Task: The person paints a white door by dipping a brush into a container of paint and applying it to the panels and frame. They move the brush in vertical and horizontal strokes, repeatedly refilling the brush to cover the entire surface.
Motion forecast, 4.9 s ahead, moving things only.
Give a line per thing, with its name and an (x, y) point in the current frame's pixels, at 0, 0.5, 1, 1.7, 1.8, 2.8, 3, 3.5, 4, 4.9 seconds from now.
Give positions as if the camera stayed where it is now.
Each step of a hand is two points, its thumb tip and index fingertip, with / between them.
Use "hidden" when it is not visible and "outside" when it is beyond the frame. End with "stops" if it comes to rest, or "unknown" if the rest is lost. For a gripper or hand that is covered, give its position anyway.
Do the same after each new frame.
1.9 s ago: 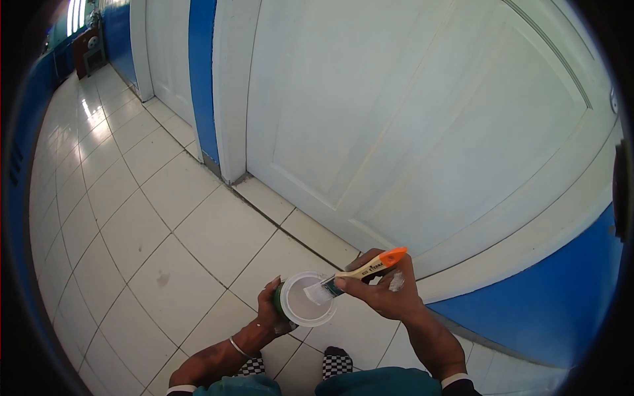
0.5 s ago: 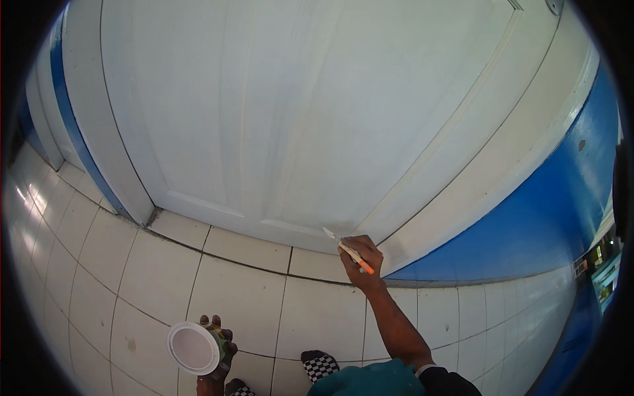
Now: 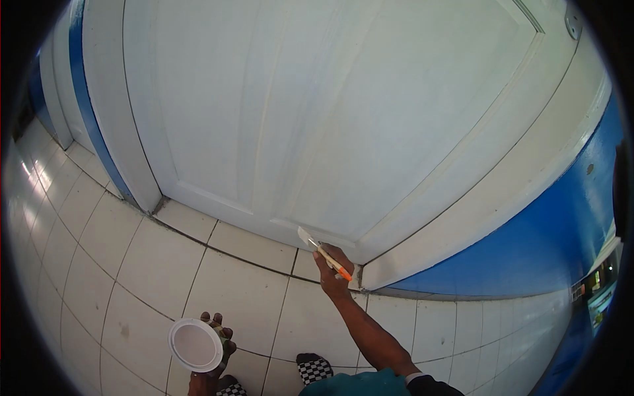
paintbrush with orange-tipped handle: (324, 253) (324, 245) (343, 257) (371, 259) (350, 258) (341, 269) (363, 252) (350, 250) (400, 216) (377, 235)
right hand: (316, 254)/(320, 246) (317, 244)/(321, 237) (337, 256)/(341, 249) (362, 256)/(367, 250) (344, 257)/(347, 250) (339, 274)/(331, 264) (358, 255)/(353, 244) (349, 256)/(339, 247) (388, 209)/(383, 207) (370, 242)/(363, 232)

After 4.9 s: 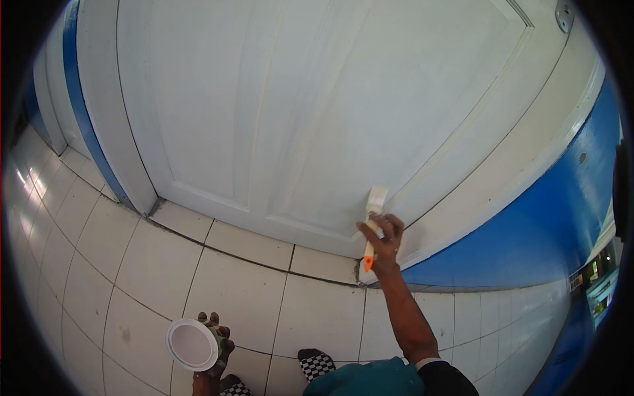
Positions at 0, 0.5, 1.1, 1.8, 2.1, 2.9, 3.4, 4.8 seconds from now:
green paint can with white rim: (195, 345) (195, 343) (194, 343) (193, 343) (191, 341) (193, 347) (188, 348) (183, 350)
paintbrush with orange-tipped handle: (372, 228) (393, 227) (354, 252) (414, 211) (491, 154) (341, 259) (312, 248) (317, 223)
right hand: (365, 235)/(359, 225) (387, 221)/(385, 216) (351, 256)/(345, 245) (403, 204)/(405, 197) (479, 145)/(484, 139) (336, 257)/(336, 250) (303, 244)/(306, 240) (313, 217)/(306, 216)

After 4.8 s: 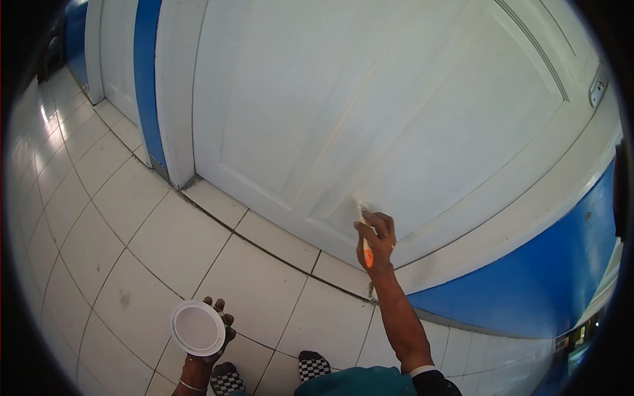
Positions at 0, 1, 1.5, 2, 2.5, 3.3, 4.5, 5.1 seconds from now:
green paint can with white rim: (199, 329) (197, 334) (180, 318) (187, 314) (196, 320) (109, 266) hidden hidden
paintbrush with orange-tipped handle: (365, 233) (368, 224) (347, 251) (357, 261) (437, 217) (480, 273) hidden hidden
left hand: (189, 309)/(208, 298) (188, 313)/(206, 303) (183, 301)/(203, 292) (179, 304)/(208, 287) (188, 308)/(216, 291) (102, 213)/(177, 197) unknown
right hand: (361, 226)/(357, 224) (362, 217)/(357, 208) (347, 256)/(342, 247) (356, 264)/(352, 259) (424, 214)/(431, 208) (472, 274)/(473, 263) unknown

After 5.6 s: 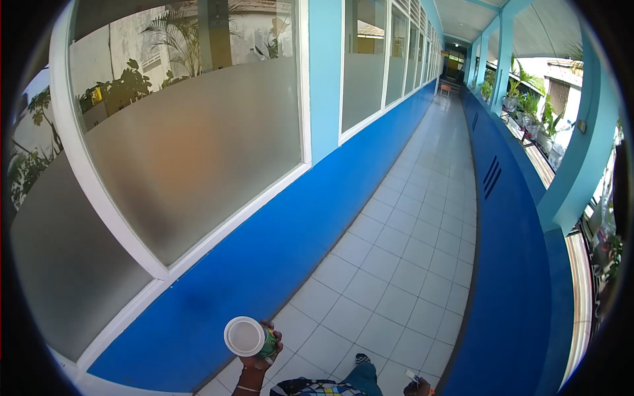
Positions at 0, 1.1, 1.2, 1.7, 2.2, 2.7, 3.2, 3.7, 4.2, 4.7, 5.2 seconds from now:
green paint can with white rim: (249, 338) outside outside hidden hidden hidden outside outside outside outside outside
paintbrush with orange-tipped handle: (419, 382) outside outside hidden hidden hidden hidden hidden outside outside outside
right hand: (419, 376)/(418, 383) outside outside unknown

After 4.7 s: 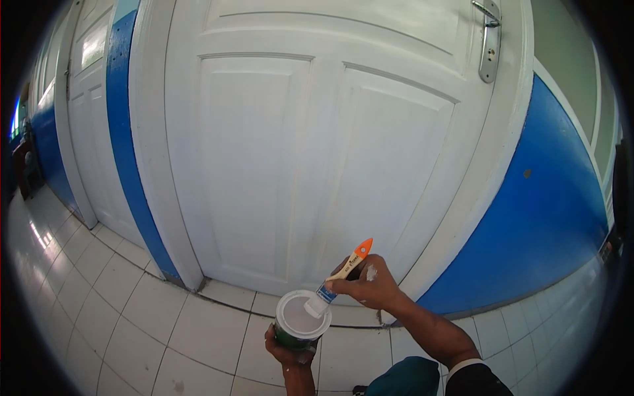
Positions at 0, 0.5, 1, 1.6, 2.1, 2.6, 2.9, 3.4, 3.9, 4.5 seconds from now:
green paint can with white rim: (301, 320) (308, 314) (298, 313) (301, 313) (302, 313) (302, 315) (296, 317) (292, 322) (286, 329) (253, 355)
paintbrush with orange-tipped handle: (338, 279) (416, 165) (355, 204) (377, 125) (393, 139) (365, 200) (371, 169) (340, 241) (384, 162) (329, 279)
left hand: (267, 326)/(292, 306) (272, 321)/(291, 302) (268, 323)/(281, 306) (269, 323)/(285, 305) (270, 323)/(283, 306) (269, 323)/(284, 308) (263, 325)/(281, 308) (258, 331)/(277, 314) (254, 338)/(272, 320) (238, 363)/(243, 343)
right hand: (327, 286)/(332, 282) (412, 159)/(409, 157) (355, 199)/(345, 189) (373, 125)/(362, 111) (390, 139)/(378, 123) (364, 204)/(352, 194) (362, 176)/(357, 165) (345, 243)/(329, 234) (374, 158)/(370, 148) (333, 281)/(321, 276)

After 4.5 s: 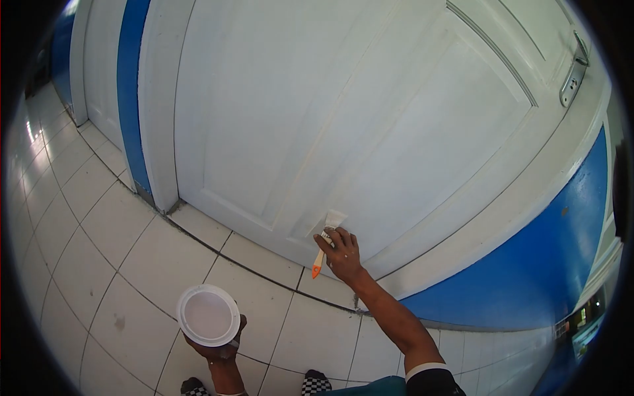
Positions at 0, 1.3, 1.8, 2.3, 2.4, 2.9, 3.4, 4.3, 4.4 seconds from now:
green paint can with white rim: (209, 316) (251, 314) (264, 318) (261, 316) (260, 314) (240, 314) (236, 315) stops
paintbrush with orange-tipped handle: (326, 243) (295, 299) (286, 304) (337, 281) (357, 266) (332, 241) (395, 197) (304, 267) (304, 270)
left hand: (188, 323)/(201, 296) (211, 312)/(235, 294) (225, 315)/(254, 298) (222, 314)/(246, 297) (221, 312)/(244, 295) (206, 316)/(227, 300) (202, 316)/(222, 299) stops
right hand: (329, 247)/(318, 236) (275, 314)/(278, 300) (273, 316)/(274, 305) (325, 280)/(329, 274) (353, 261)/(356, 256) (331, 253)/(319, 239) (383, 187)/(384, 179) (304, 274)/(293, 266) (305, 274)/(294, 265)

